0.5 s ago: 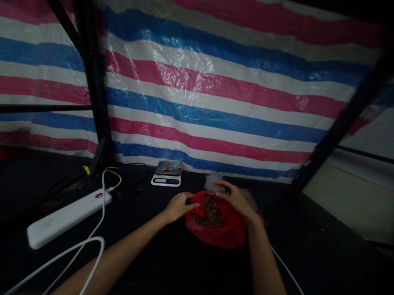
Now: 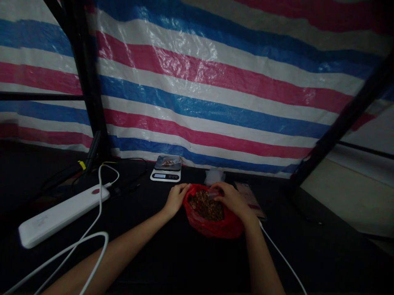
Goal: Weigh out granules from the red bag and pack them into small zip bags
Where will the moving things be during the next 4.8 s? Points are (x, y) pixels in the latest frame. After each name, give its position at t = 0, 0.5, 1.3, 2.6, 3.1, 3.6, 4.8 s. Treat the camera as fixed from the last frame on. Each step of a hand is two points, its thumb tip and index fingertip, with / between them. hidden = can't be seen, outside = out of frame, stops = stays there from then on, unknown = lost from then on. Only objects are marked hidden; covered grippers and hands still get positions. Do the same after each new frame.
small clear plastic cup: (214, 193) (211, 198) (196, 202) (192, 200) (192, 196) (202, 182) (210, 179)
red plastic bag of granules: (212, 213) (212, 213) (201, 210) (190, 214) (192, 213) (204, 205) (221, 202)
left hand: (191, 185)/(192, 194) (189, 185)/(190, 193) (181, 181)/(184, 188) (173, 176)/(176, 182) (172, 178)/(175, 181) (179, 179)/(183, 182) unknown
right hand: (218, 197)/(211, 190) (217, 200)/(209, 193) (198, 206)/(190, 198) (186, 212)/(182, 201) (188, 206)/(185, 194) (206, 187)/(203, 178) (216, 184)/(209, 174)

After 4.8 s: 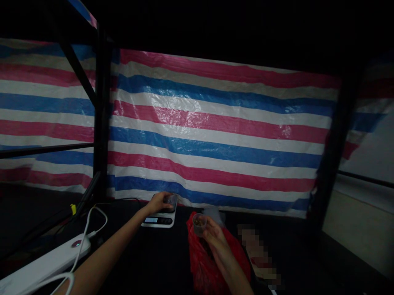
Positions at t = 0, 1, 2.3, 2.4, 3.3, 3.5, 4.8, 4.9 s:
small clear zip bag: hidden (178, 237) (175, 237) (176, 237) (169, 200) (162, 203) stops
small clear plastic cup: (199, 224) (194, 226) (184, 232) (189, 227) (212, 215) (211, 216) (196, 244) (192, 247)
red plastic bag of granules: (214, 261) (214, 261) (214, 261) (214, 261) (214, 261) (214, 261) (191, 251) (188, 250)
right hand: (205, 231)/(200, 216) (194, 229)/(193, 218) (193, 232)/(187, 219) (195, 229)/(192, 216) (219, 215)/(217, 209) (220, 214)/(217, 206) (206, 248)/(192, 239) (201, 253)/(186, 242)

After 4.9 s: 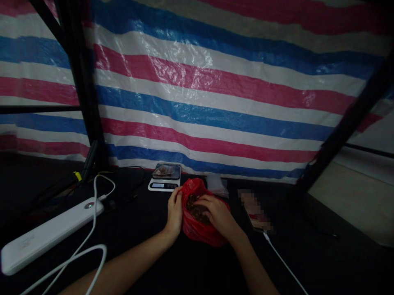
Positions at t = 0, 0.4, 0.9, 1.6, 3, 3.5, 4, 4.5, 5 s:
small clear zip bag: (166, 170) (166, 170) (166, 170) (171, 171) (184, 208) (184, 209) (180, 197) (175, 169) (170, 171)
small clear plastic cup: (200, 207) (194, 210) (207, 194) (212, 184) (192, 201) (190, 207) (208, 186) (212, 185) (174, 218)
red plastic bag of granules: (204, 214) (202, 220) (210, 227) stops
left hand: (182, 191)/(187, 189) (178, 190)/(184, 189) (193, 197)/(193, 190) (172, 176)/(174, 165) (197, 218)/(200, 197) (197, 218)/(199, 203) (189, 208)/(190, 194) (184, 173)/(180, 162) (158, 173)/(159, 171)
right hand: (208, 212)/(194, 204) (193, 218)/(187, 204) (204, 202)/(207, 183) (211, 192)/(214, 180) (198, 205)/(194, 195) (195, 207)/(188, 199) (211, 190)/(209, 182) (216, 186)/(214, 181) (182, 221)/(182, 211)

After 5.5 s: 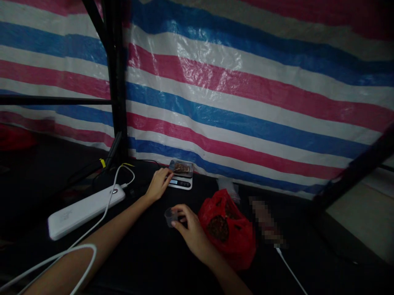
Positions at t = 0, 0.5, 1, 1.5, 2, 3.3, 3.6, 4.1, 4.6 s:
left hand: (173, 175)/(174, 177) (166, 170)/(168, 174) (167, 171)/(169, 177) (167, 170)/(169, 177) (167, 171)/(170, 173) (168, 173)/(171, 176) (169, 174)/(171, 177) (170, 175)/(172, 177) (166, 172)/(168, 174)
right hand: (174, 224)/(171, 212) (172, 196)/(171, 183) (197, 168)/(195, 167) (188, 169)/(189, 167) (184, 172)/(185, 170) (193, 166)/(193, 167) (213, 185)/(212, 184) (225, 220)/(221, 218) (190, 177)/(188, 174)

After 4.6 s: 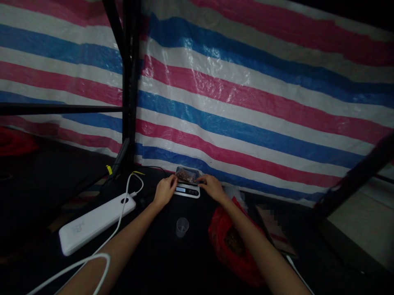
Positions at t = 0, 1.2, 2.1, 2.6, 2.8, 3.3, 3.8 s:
right hand: (200, 185)/(198, 182) (232, 214)/(226, 211) (193, 186)/(189, 178) (190, 189)/(188, 178) (189, 189)/(186, 181) (190, 186)/(186, 178) (191, 185)/(188, 181)

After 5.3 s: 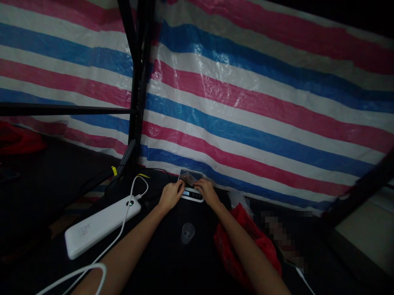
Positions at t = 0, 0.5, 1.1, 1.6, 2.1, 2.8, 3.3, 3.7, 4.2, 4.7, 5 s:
right hand: (195, 187)/(192, 186) (199, 186)/(196, 186) (201, 183)/(198, 185) (201, 183)/(197, 184) (200, 182)/(196, 183) (199, 181)/(196, 181) (211, 183)/(208, 183) (255, 221)/(252, 222) (251, 240)/(247, 238) (253, 245)/(248, 243) (254, 233)/(248, 233)

